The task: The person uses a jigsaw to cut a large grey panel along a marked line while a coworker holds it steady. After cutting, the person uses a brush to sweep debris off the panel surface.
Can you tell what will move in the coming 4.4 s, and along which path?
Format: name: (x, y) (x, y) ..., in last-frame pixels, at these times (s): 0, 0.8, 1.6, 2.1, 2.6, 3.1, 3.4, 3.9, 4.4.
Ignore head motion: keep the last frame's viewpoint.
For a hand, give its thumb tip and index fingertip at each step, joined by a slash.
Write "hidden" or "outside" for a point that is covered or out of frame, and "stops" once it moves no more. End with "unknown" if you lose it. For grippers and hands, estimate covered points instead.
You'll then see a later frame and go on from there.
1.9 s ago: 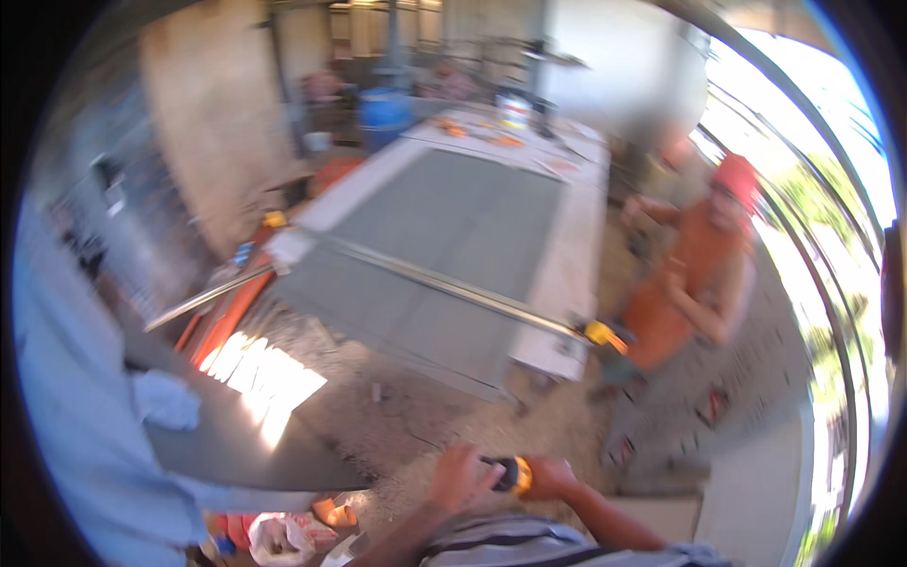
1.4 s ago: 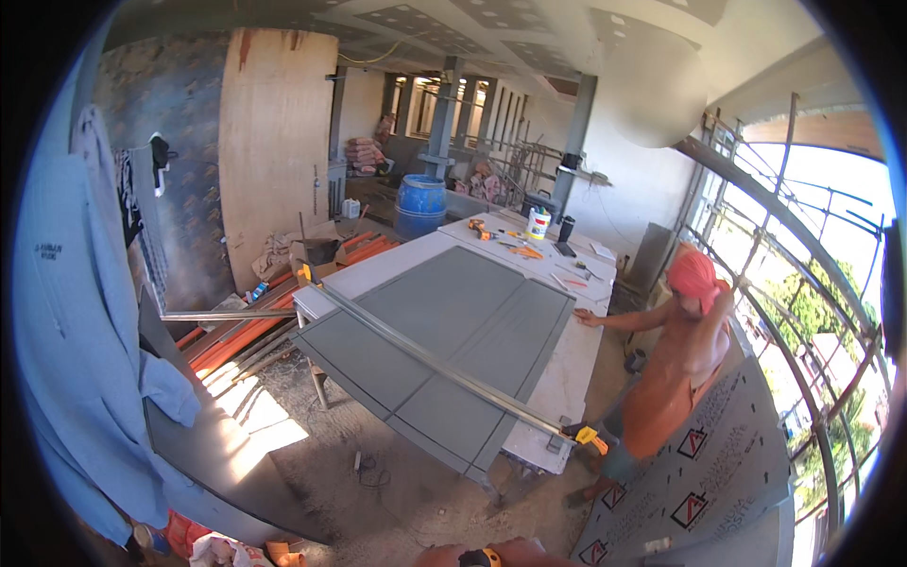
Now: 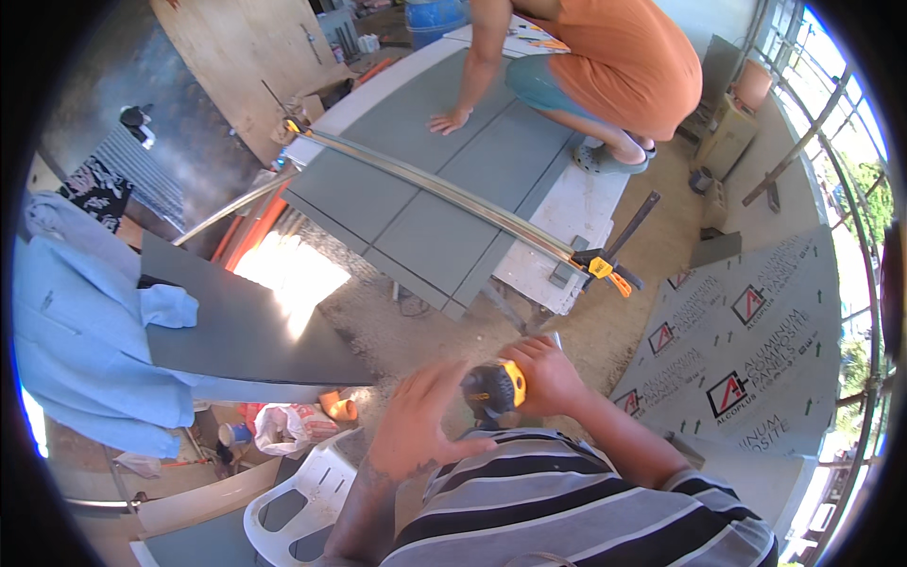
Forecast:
yellow and black corded trim router: (499, 386) (439, 286) (484, 254) (525, 244) (532, 238) (517, 218) (529, 220) (519, 228) (534, 239)
left hand: (490, 436)/(468, 367) (427, 332)/(404, 275) (467, 298)/(461, 287) (484, 291)/(486, 276) (503, 289)/(499, 272) (558, 220)/(534, 193) (564, 233)/(535, 200) (569, 233)/(539, 204) (524, 337)/(511, 324)
right hand: (510, 395)/(504, 361) (455, 300)/(443, 262) (478, 272)/(479, 228) (524, 266)/(512, 229) (530, 263)/(517, 227) (516, 259)/(510, 230) (520, 256)/(513, 229) (529, 257)/(521, 242) (525, 263)/(517, 229)

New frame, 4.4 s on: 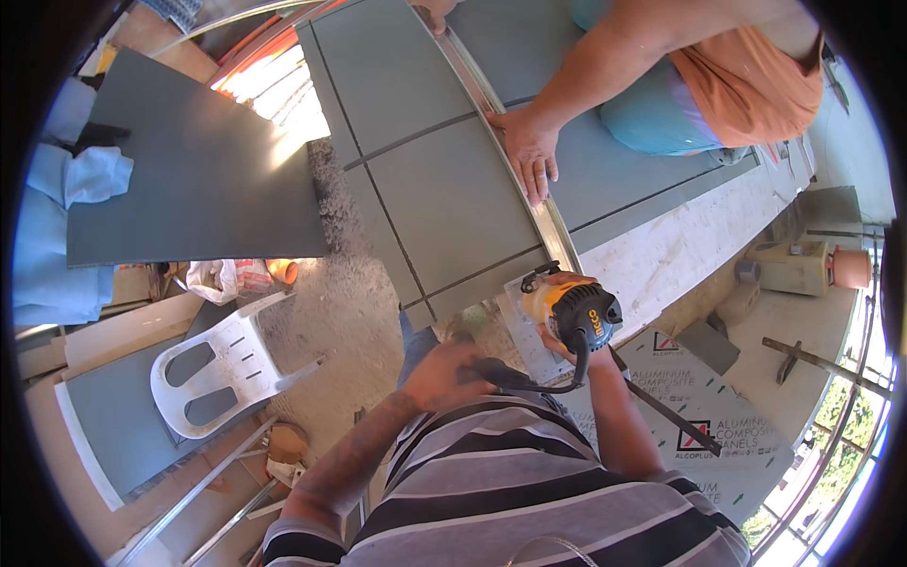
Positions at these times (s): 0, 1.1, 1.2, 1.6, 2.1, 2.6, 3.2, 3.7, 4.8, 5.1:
yellow and black corded trim router: (570, 310) (571, 317) (569, 320) (552, 332) (538, 334) (540, 333) (538, 322) (533, 315) stops
left hand: (481, 388)/(478, 357) (499, 327)/(489, 294) (506, 328)/(495, 296) (505, 325)/(496, 304) (493, 317)/(486, 301) (496, 316)/(489, 300) (494, 309)/(487, 292) (489, 305)/(482, 288) (493, 300)/(484, 288) (491, 297)/(482, 287)
right hand: (539, 328)/(561, 282) (542, 335)/(564, 294) (542, 339)/(562, 299) (540, 340)/(561, 289) (540, 336)/(559, 288) (536, 331)/(560, 284) (534, 322)/(557, 275) (531, 314)/(553, 269) stops

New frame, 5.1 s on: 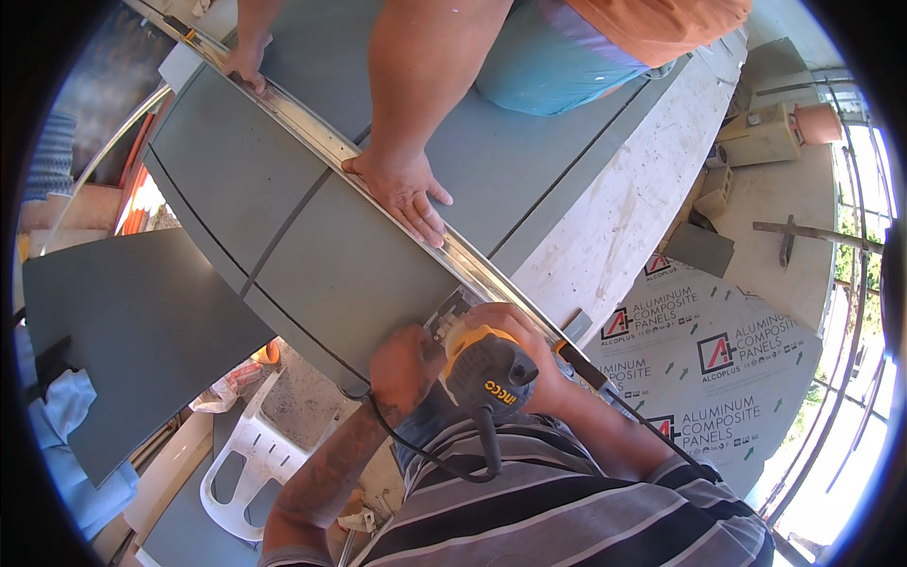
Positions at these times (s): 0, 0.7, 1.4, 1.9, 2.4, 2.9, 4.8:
yellow and black corded trim router: (483, 367) (476, 360) (461, 344) (458, 338) (453, 338) (447, 333) (411, 241)
left hand: (437, 352)/(424, 345) (429, 344)/(417, 339) (417, 335)/(407, 331) (410, 326)/(400, 323) (406, 323)/(394, 318) (404, 320)/(391, 316) (372, 279)/(349, 265)
right hand: (472, 387)/(472, 324) (469, 381)/(459, 313) (449, 364)/(443, 301) (439, 363)/(436, 291) unknown

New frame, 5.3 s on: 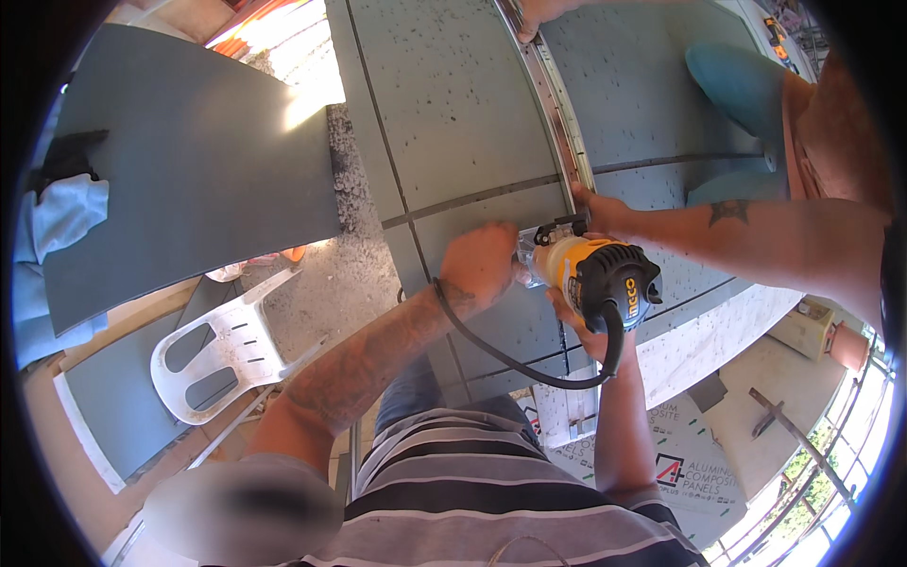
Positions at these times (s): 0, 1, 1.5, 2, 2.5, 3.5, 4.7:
yellow and black corded trim router: (588, 272) (595, 286) (599, 275) (599, 263) (599, 247) (595, 201) (565, 141)
left hand: (523, 276)/(506, 250) (520, 273)/(504, 249) (518, 264)/(504, 238) (514, 250)/(499, 222) (511, 239)/(497, 214) (503, 203)/(490, 180) (494, 163)/(477, 139)
right hand: (553, 300)/(577, 258) (539, 290)/(595, 241) (541, 287)/(591, 246) (548, 272)/(575, 254) (535, 257)/(565, 232) (528, 206)/(581, 155) (509, 141)/(537, 121)

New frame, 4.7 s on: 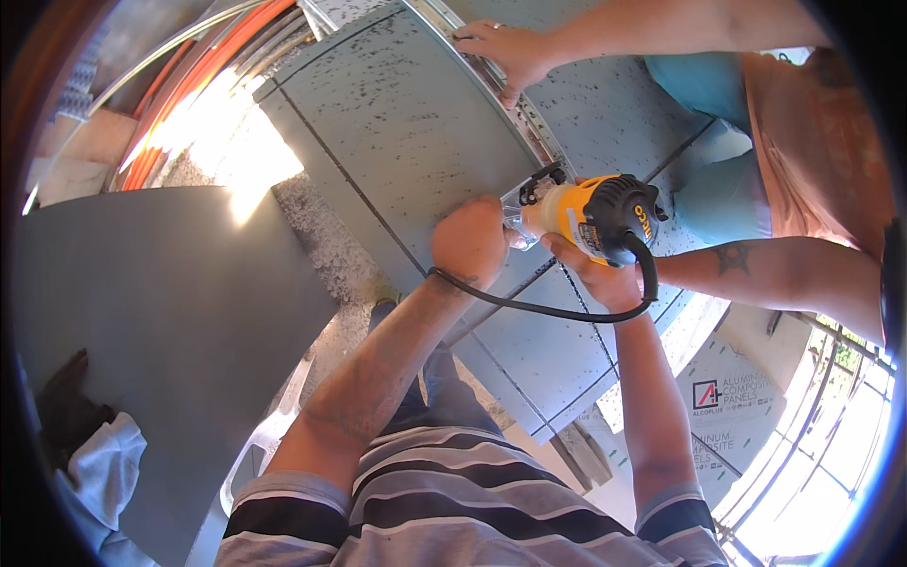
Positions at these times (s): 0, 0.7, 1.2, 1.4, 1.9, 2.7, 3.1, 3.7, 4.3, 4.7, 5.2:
yellow and black corded trim router: (584, 214) (580, 197) (573, 184) (569, 175) (558, 150) (532, 113) (523, 97) (509, 81) (488, 62) (482, 50) (470, 34)
left hand: (515, 241)/(492, 223) (501, 218)/(483, 202) (494, 206)/(474, 192) (492, 201)/(468, 185) (478, 183)/(454, 166) (460, 155)/(434, 141) (453, 141)/(425, 127) (432, 121)/(413, 110) (420, 105)/(401, 95) (406, 92)/(391, 83) (392, 76)/(376, 70)
right hand: (547, 242)/(559, 207) (540, 222)/(566, 162) (534, 213)/(564, 151) (519, 202)/(550, 136) (501, 179)/(531, 116) (480, 136)/(498, 94) (469, 120)/(491, 75) (453, 105)/(471, 74) (434, 88)/(455, 35) (437, 86)/(452, 27) (428, 66)/(449, 16)

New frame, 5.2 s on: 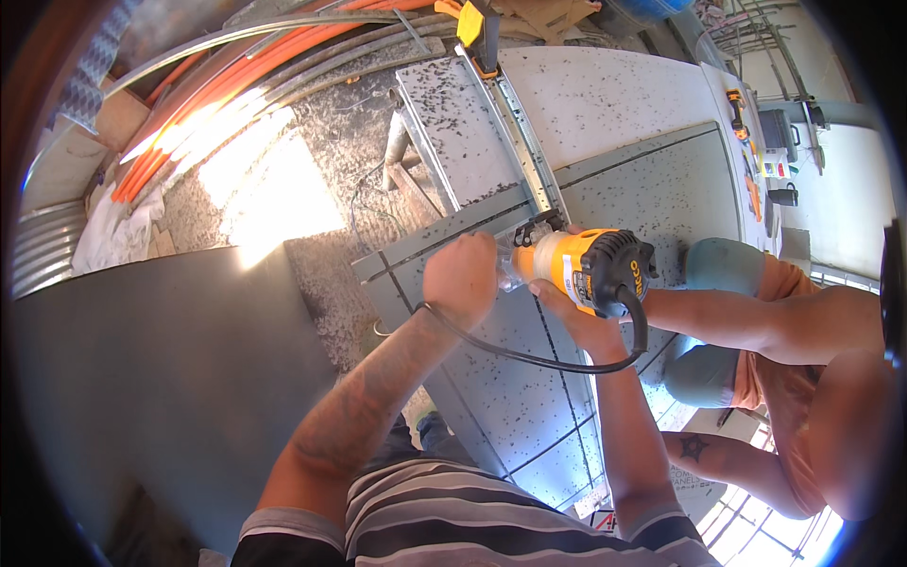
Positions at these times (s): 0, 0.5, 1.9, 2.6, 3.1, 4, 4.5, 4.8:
yellow and black corded trim router: (581, 266) (580, 250) (559, 185) (560, 166) (582, 241) (605, 410) (609, 450) (609, 469)
left hand: (495, 273)/(481, 260) (496, 265)/(474, 247) (479, 229)/(455, 208) (477, 213)/(449, 193) (499, 279)/(483, 252) (552, 418)/(539, 404) (563, 455)/(553, 446) (568, 470)/(559, 464)
right hand: (535, 286)/(566, 231) (534, 283)/(549, 218) (513, 216)/(531, 182) (509, 203)/(530, 170) (540, 277)/(554, 244) (577, 440)/(590, 409) (584, 476)/(595, 452) (585, 488)/(603, 467)

